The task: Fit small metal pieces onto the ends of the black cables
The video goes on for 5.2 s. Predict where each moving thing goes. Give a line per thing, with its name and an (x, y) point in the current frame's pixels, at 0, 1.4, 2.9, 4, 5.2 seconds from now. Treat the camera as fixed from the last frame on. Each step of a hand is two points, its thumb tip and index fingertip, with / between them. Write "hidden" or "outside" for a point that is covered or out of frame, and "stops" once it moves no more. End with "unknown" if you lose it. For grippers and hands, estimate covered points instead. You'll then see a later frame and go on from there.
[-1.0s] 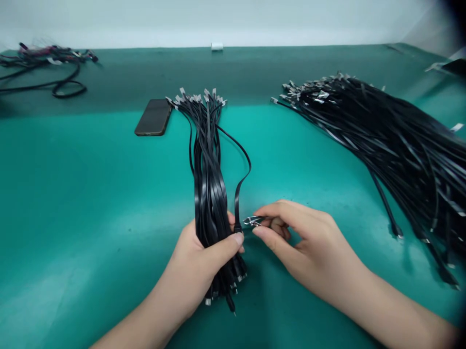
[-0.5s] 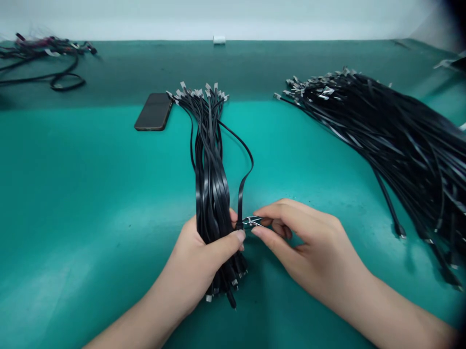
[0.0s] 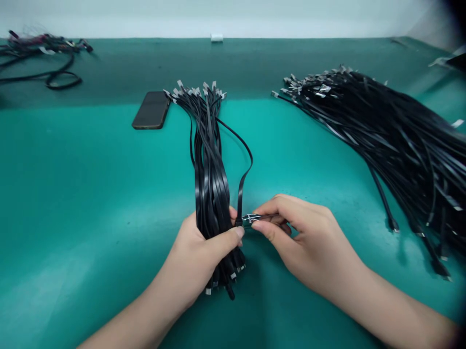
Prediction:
small metal pieces: (251, 218) (251, 219) (276, 191) (274, 239) (274, 232)
left hand: (244, 225)/(233, 220) (248, 225)/(238, 222) (255, 235)/(239, 221) (250, 226)/(240, 221) (249, 225)/(241, 221)
right hand: (257, 217)/(256, 223) (251, 221)/(249, 235) (277, 200)/(265, 197) (275, 243)/(268, 245) (275, 238)/(263, 232)

